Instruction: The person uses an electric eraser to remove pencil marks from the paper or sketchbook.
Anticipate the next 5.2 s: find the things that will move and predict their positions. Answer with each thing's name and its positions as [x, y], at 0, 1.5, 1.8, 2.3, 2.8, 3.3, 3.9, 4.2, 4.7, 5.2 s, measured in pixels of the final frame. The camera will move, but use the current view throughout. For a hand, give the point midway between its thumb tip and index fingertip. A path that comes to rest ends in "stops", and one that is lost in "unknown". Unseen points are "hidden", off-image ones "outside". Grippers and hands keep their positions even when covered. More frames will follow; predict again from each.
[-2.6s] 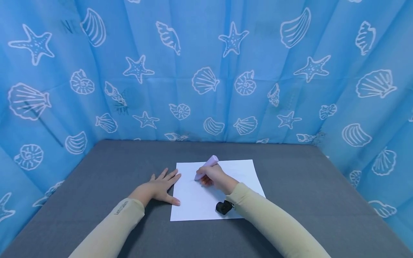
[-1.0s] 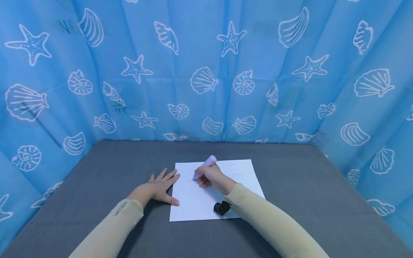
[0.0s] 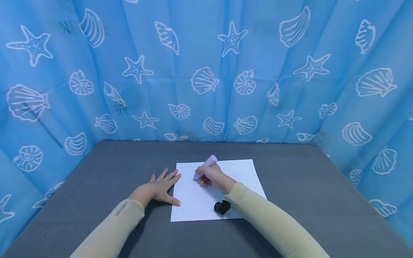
lilac electric eraser: [206, 167] [204, 168] [204, 167] [205, 166] [204, 167] [203, 167] [203, 167] [203, 167] [200, 168] [228, 163]
right hand: [201, 172] [200, 173] [199, 173] [200, 172] [199, 173] [199, 173] [199, 174] [198, 173] [197, 173] [223, 165]

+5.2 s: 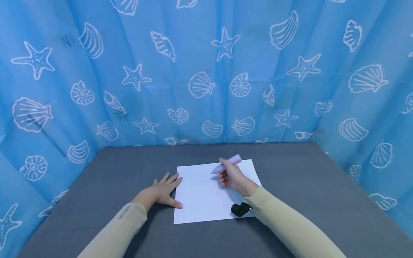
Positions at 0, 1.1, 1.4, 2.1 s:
lilac electric eraser: [227, 164] [281, 184] [276, 187] [273, 189]
left hand: [186, 192] [172, 202] [169, 215] [164, 203]
right hand: [223, 166] [287, 186] [282, 192] [283, 182]

